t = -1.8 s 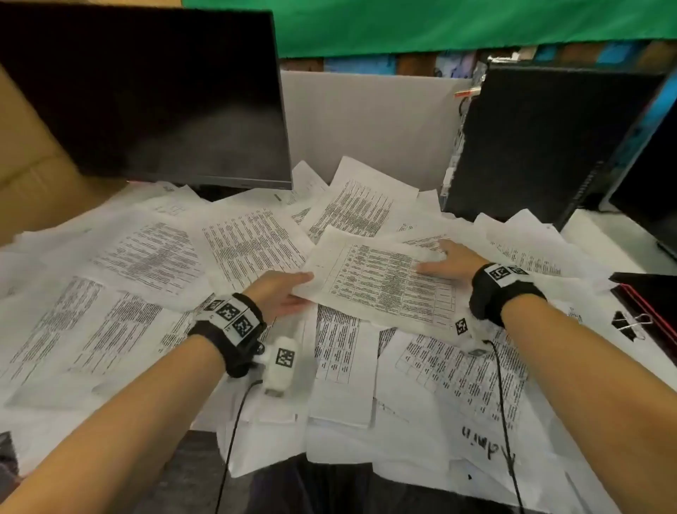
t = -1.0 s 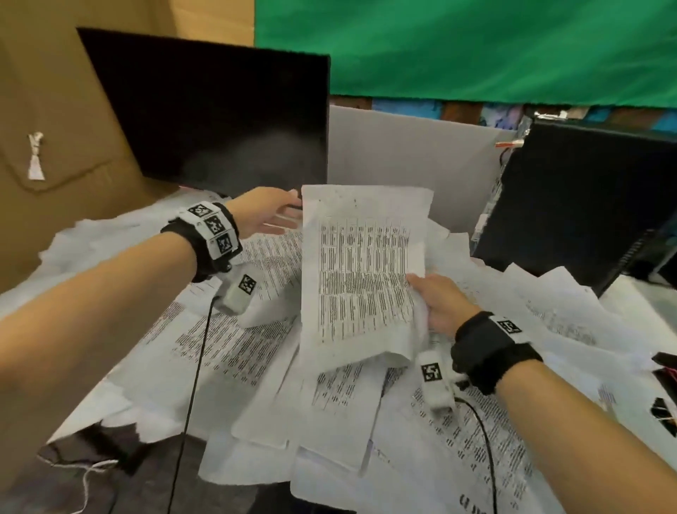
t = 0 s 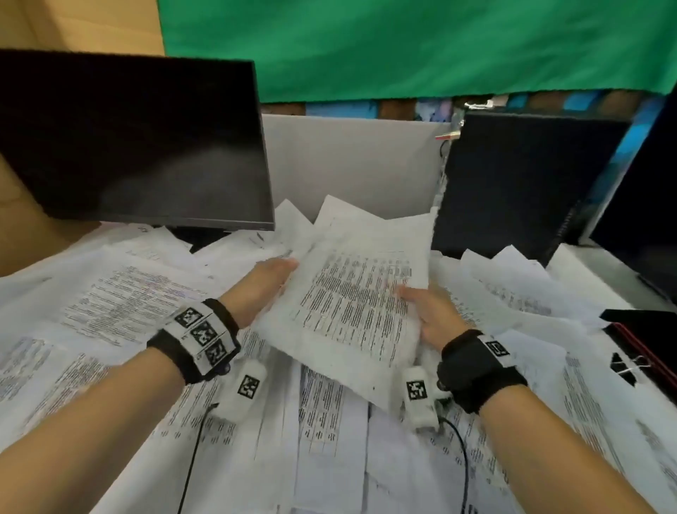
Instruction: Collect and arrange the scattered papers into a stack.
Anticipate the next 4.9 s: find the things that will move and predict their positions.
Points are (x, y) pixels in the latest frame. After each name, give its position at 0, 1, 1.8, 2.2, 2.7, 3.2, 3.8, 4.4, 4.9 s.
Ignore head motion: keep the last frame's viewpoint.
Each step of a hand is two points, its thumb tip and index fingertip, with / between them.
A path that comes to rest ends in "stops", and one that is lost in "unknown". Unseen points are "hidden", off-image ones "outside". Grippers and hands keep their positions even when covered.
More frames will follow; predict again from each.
stack of printed papers: (354, 297) (440, 326) (498, 212) (464, 245) (401, 253) (458, 302) (468, 375) (456, 287) (422, 340)
left hand: (302, 263)/(307, 276) (444, 252)/(410, 260) (426, 202)/(427, 179) (423, 245)/(408, 224) (372, 279)/(368, 286) (418, 319)/(420, 317) (425, 355)/(414, 338) (387, 296)/(370, 267) (377, 337)/(377, 330)
right hand: (395, 293)/(393, 284) (480, 338)/(490, 325) (544, 229)/(547, 206) (513, 235)/(522, 213) (480, 357)/(485, 359) (562, 348)/(545, 359) (511, 356)/(510, 349) (488, 340)/(489, 310) (485, 401)/(477, 382)

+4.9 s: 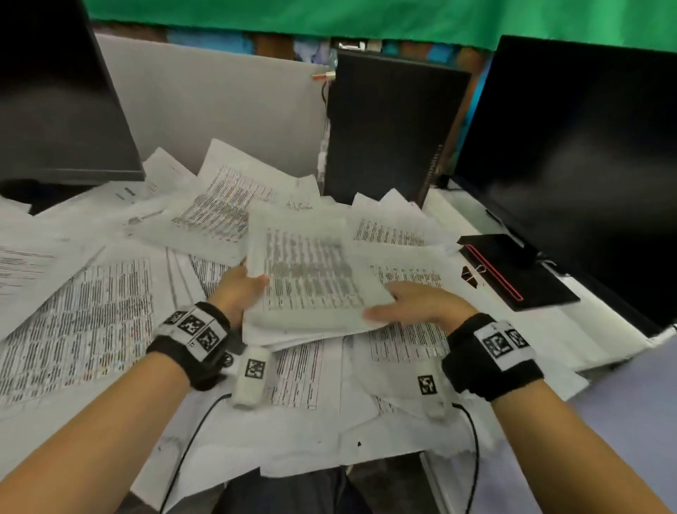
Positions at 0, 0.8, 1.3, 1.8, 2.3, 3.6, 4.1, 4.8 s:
stack of printed papers: (309, 273) (300, 276) (299, 267) (295, 263) (302, 265) (253, 228) (277, 216) (309, 278)
printed table sheet: (407, 273) (402, 216) (300, 262) hidden hidden hidden hidden hidden
printed table sheet: (389, 233) (389, 233) (389, 233) (385, 256) (468, 165) hidden hidden hidden
printed table sheet: (299, 373) (299, 373) (299, 373) (299, 373) (299, 373) (293, 339) (319, 304) hidden
printed table sheet: hidden hidden hidden hidden (372, 257) (372, 257) (378, 239) (384, 221)
left hand: (267, 278)/(268, 273) (254, 292)/(259, 281) (248, 262)/(267, 275) (252, 283)/(258, 278) (258, 280)/(262, 278) (235, 272)/(231, 276) (242, 262)/(258, 267) (268, 279)/(258, 275)
right hand: (361, 313)/(357, 302) (400, 241)/(389, 235) (246, 282)/(251, 285) (402, 282)/(432, 273) (489, 208)/(487, 209) (312, 333)/(327, 348) (354, 261)/(363, 275) (433, 220)/(430, 221)

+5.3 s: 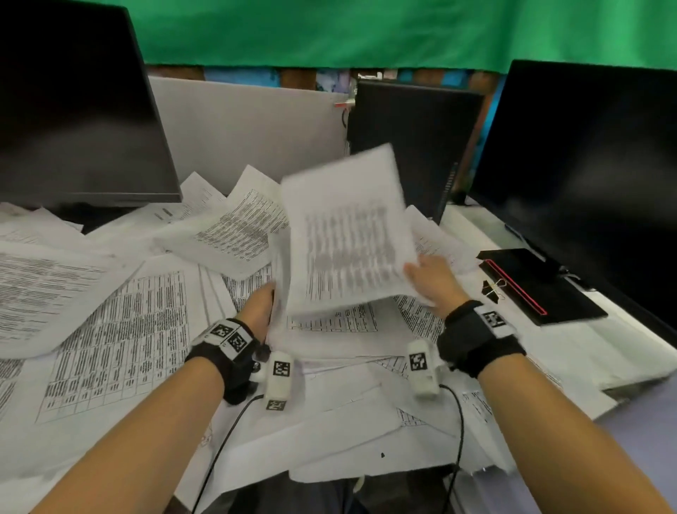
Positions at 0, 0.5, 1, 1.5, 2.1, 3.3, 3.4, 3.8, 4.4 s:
stack of printed papers: (333, 323) (359, 233) (358, 224) (365, 155) (338, 235) (353, 306) (353, 305) (354, 305) (357, 299)
printed table sheet: hidden hidden hidden hidden hidden (432, 327) (434, 320) (509, 169) (360, 294)
left hand: (283, 281)/(296, 290) (301, 236)/(303, 220) (307, 148)/(297, 113) (313, 108)/(313, 94) (285, 229)/(287, 227) (288, 307)/(299, 311) (286, 309)/(294, 311) stops
right hand: (410, 267)/(404, 271) (398, 233)/(396, 228) (403, 144)/(425, 121) (377, 159)/(392, 141) (349, 276)/(354, 257) (444, 307)/(474, 271) (427, 325)/(456, 301) (510, 205)/(520, 198) (389, 296)/(405, 291)

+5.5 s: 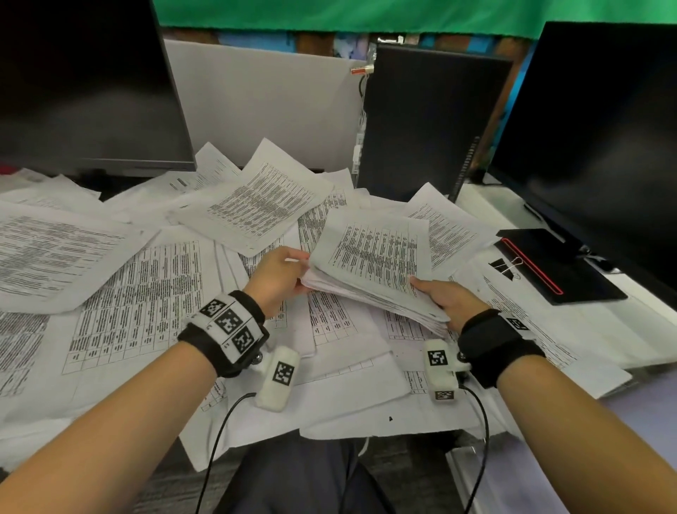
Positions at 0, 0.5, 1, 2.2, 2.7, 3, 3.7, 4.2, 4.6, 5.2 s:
stack of printed papers: (372, 260) (374, 260) (374, 260) (380, 259) (385, 268) (383, 246) (368, 261) (368, 268) (401, 157) (375, 198)
left hand: (303, 264)/(312, 259) (304, 266)/(310, 266) (298, 280)/(306, 273) (325, 261)/(329, 256) (340, 243)/(349, 250) (330, 207)/(350, 192) (329, 262)/(329, 246) (325, 273)/(307, 262) (341, 149)/(343, 139) (343, 223)/(333, 215)
right hand: (408, 279)/(406, 290) (411, 279)/(410, 291) (415, 280)/(410, 296) (415, 281)/(413, 294) (412, 281)/(406, 291) (412, 285)/(409, 289) (412, 291)/(406, 293) (398, 281)/(402, 274) (418, 202)/(424, 181) (402, 209)/(406, 197)

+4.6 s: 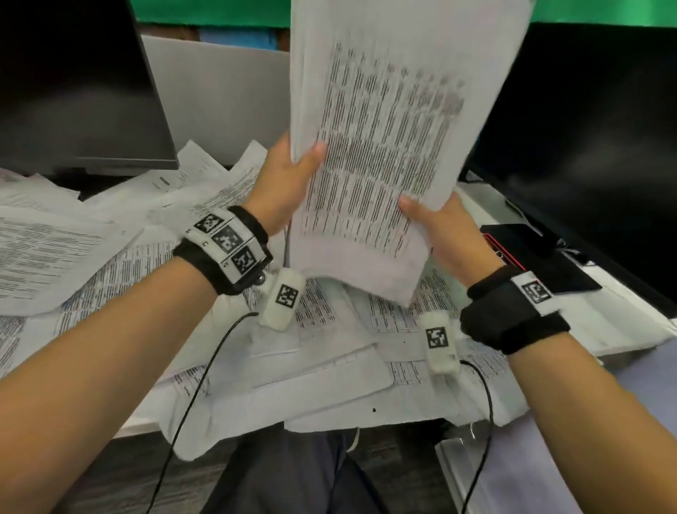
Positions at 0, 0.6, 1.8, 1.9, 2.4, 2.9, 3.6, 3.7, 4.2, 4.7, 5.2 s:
stack of printed papers: (381, 154) (357, 194) (300, 280) (320, 300) (313, 265) (317, 268) (312, 289) (304, 295) (316, 268) stops
printed sheet marked IT: hidden hidden (399, 247) (399, 247) (399, 247) (406, 276) (345, 209) (331, 234) (311, 258) stops
printed table sheet: hidden hidden (345, 247) (320, 256) hidden hidden hidden hidden hidden hidden hidden
printed table sheet: hidden hidden hidden hidden hidden hidden (399, 211) (399, 211) (399, 211) (395, 218) (364, 138)
left hand: (321, 145)/(322, 135) (326, 219)/(316, 212) (262, 252)/(269, 264) (260, 253)/(269, 268) (281, 269)/(276, 270) (280, 263)/(274, 263) (261, 238)/(263, 258) (251, 235)/(273, 254) (289, 276)/(277, 265) (287, 278)/(279, 266) (260, 241)/(284, 258)
right hand: (398, 198)/(404, 177) (383, 205)/(387, 193) (366, 266)/(361, 254) (361, 278)/(355, 264) (356, 298)/(348, 290) (429, 277)/(439, 275) (395, 238)/(386, 240) (377, 259)/(373, 262) (361, 265)/(360, 265) (391, 241)/(388, 241) (396, 202)/(390, 197)

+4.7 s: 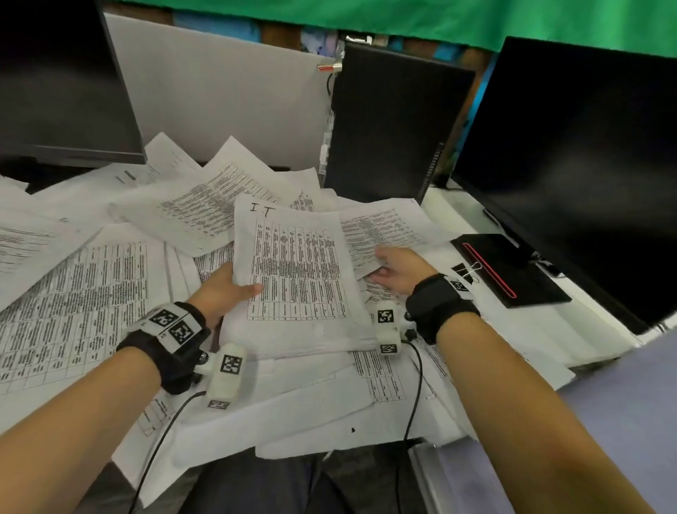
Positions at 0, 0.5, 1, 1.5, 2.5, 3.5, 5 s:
printed table sheet: (383, 235) (354, 150) (286, 277) hidden hidden hidden hidden
printed table sheet: hidden (382, 269) (382, 269) (392, 279) (458, 159) (292, 262) hidden
left hand: (264, 287)/(255, 272) (235, 248)/(261, 265) (269, 276)/(252, 272) (255, 284)/(234, 245) (260, 276)/(256, 249) (272, 284)/(248, 257) (249, 264)/(263, 283)
right hand: (373, 250)/(371, 250) (381, 211)/(374, 206) (335, 290)/(330, 291) (400, 281)/(392, 279) (477, 116)/(466, 104) (330, 214)/(327, 190) (358, 306)/(347, 289)

